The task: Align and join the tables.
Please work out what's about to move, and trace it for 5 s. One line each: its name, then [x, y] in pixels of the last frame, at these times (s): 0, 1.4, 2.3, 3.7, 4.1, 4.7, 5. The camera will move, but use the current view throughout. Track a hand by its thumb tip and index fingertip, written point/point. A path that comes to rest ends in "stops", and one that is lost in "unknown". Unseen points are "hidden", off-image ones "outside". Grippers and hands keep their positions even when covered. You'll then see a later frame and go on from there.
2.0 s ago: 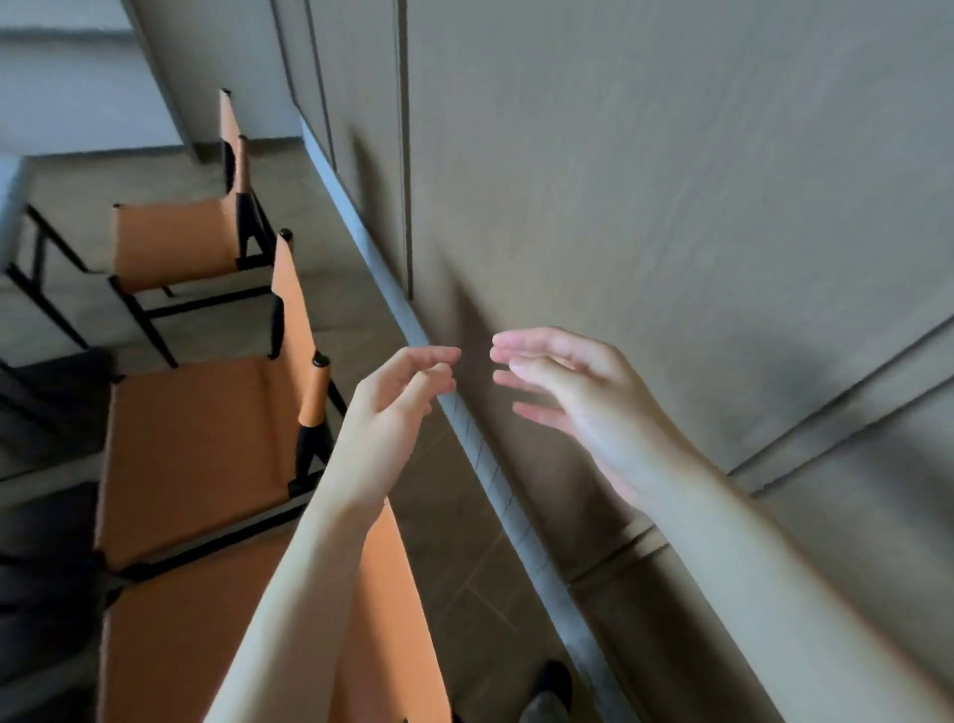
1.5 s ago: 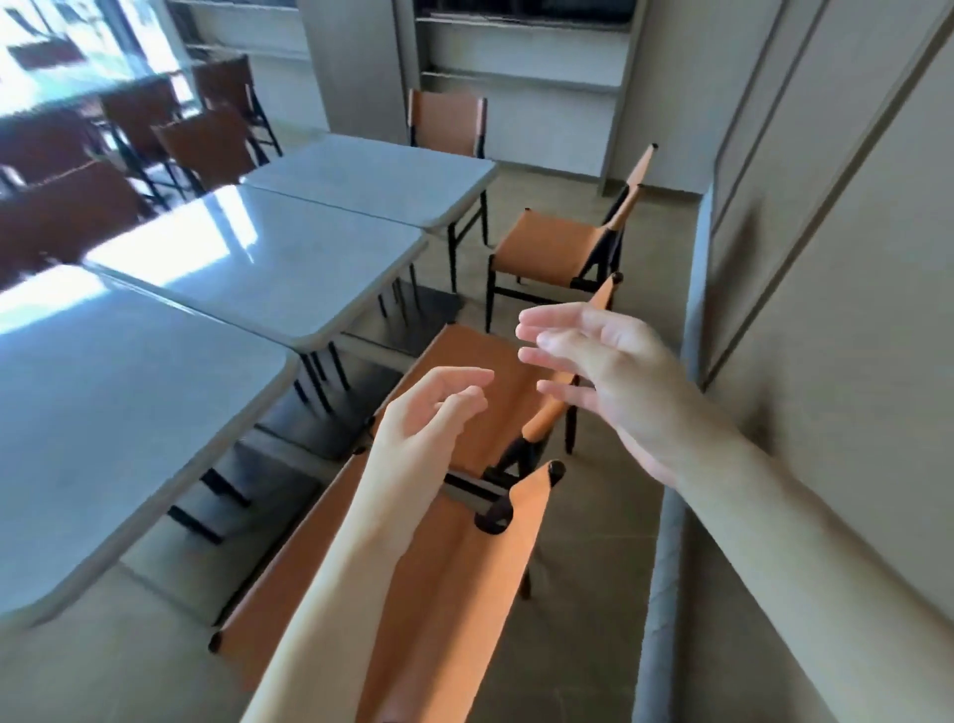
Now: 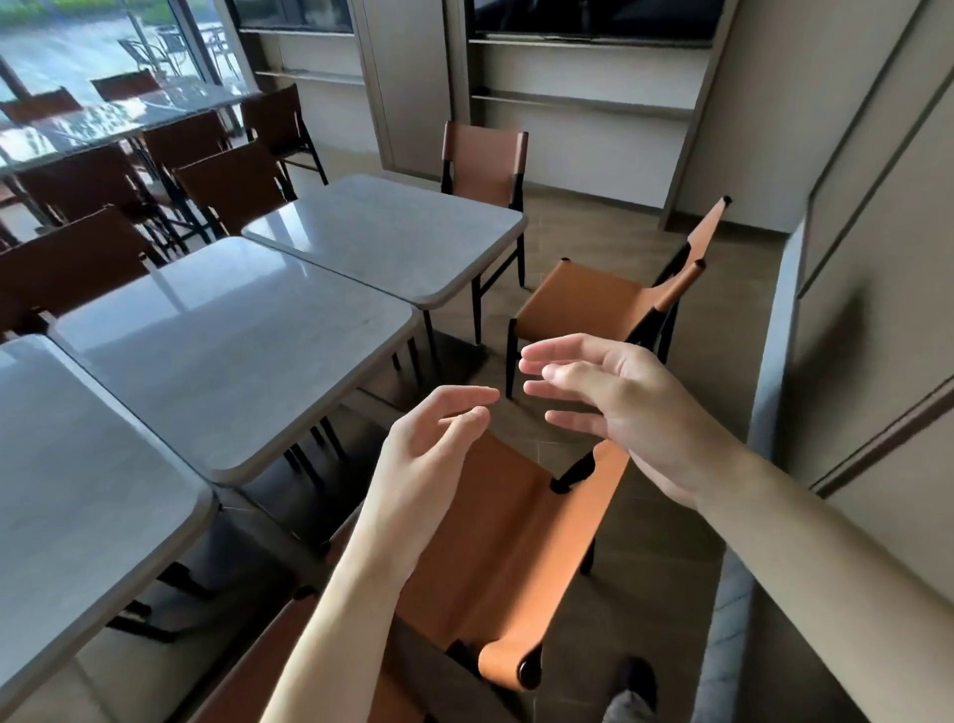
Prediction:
gray marble-top table: [231, 340] [231, 340] [231, 340] [246, 343] stops
left hand: [483, 408]/[508, 393] [390, 322]/[380, 313] [363, 330]/[346, 324] [361, 332]/[348, 320] [361, 331]/[346, 320] [361, 332]/[350, 322] [370, 366]/[359, 345]
right hand: [550, 365]/[522, 359] [456, 273]/[462, 266] [413, 288]/[442, 287] [368, 330]/[363, 316] stops

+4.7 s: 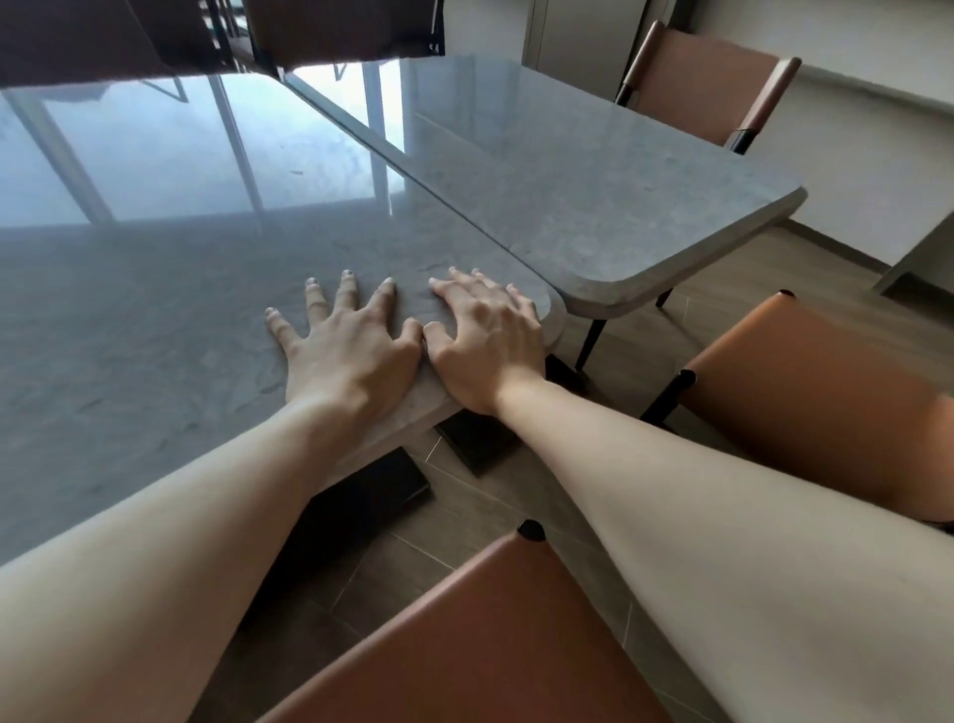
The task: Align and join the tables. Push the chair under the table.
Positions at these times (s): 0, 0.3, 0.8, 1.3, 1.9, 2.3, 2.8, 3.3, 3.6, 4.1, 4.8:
left hand: [407, 317]/[391, 281] [397, 430]/[388, 353] outside outside outside outside outside outside unknown
right hand: [428, 320]/[433, 278] [419, 324]/[434, 291] [301, 406]/[305, 371] outside outside outside outside outside outside outside outside

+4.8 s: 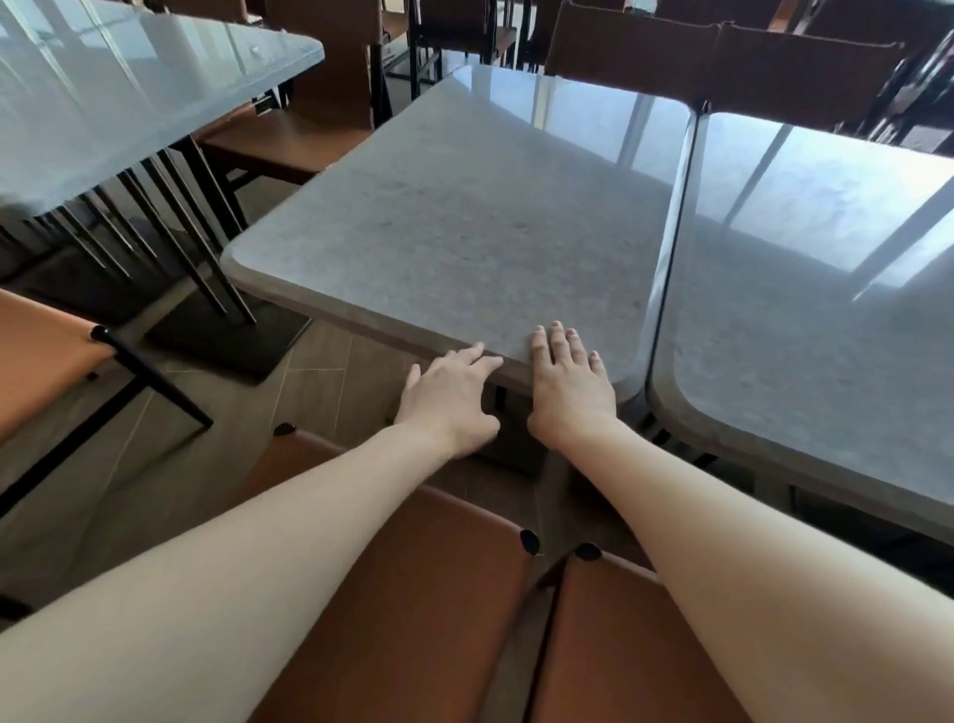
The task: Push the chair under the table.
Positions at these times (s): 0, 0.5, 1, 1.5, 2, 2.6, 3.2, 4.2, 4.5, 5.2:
left hand: [487, 417]/[500, 347] outside/[15, 205] unknown
right hand: [536, 404]/[542, 322] [126, 238]/[132, 185] unknown

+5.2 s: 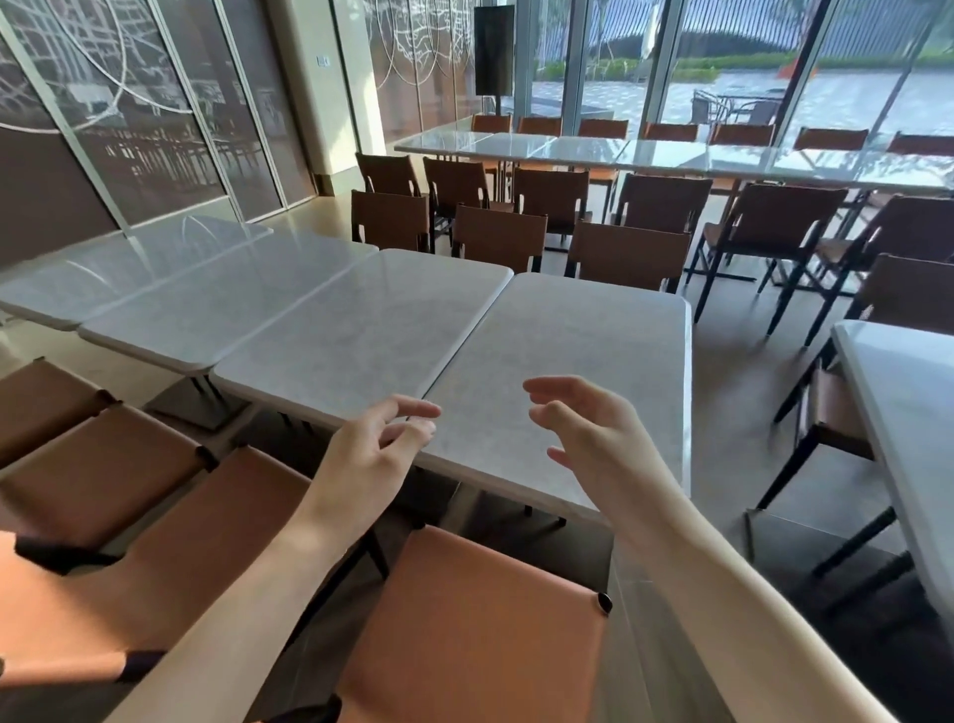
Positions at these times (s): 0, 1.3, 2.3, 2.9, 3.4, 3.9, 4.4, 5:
gray marble-top table: [574, 361] [574, 361] [576, 392] [569, 386] [563, 384] [558, 383] stops
left hand: [427, 424]/[445, 415] [458, 487]/[483, 433] [477, 489]/[505, 439] [477, 479]/[507, 431] stops
right hand: [538, 406]/[519, 378] [471, 475]/[506, 437] [494, 494]/[526, 441] [493, 481]/[526, 431] stops

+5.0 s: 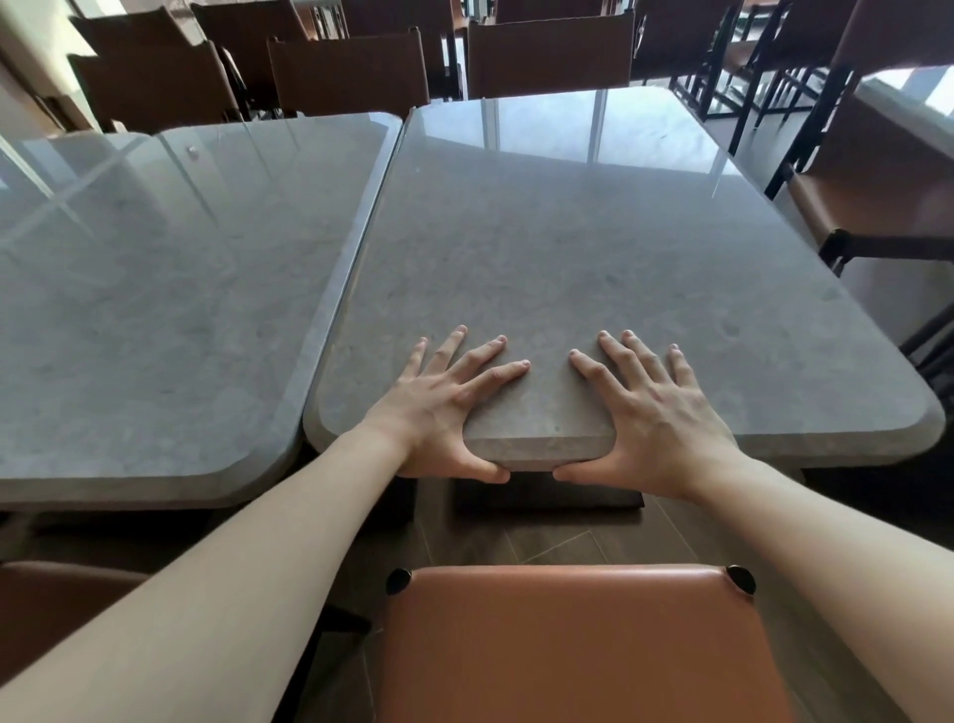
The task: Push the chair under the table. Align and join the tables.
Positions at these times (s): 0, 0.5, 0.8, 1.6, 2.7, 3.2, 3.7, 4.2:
gray marble-top table: [581, 241] [582, 245] [582, 249] [615, 207] stops
orange leather chair with black frame: [578, 659] [578, 659] [578, 659] [578, 659] outside outside outside outside
left hand: [505, 475]/[526, 356] [506, 474]/[525, 356] [515, 473]/[518, 357] outside outside unknown
right hand: [552, 472]/[574, 346] [551, 469]/[583, 347] [583, 473]/[603, 369] outside unknown

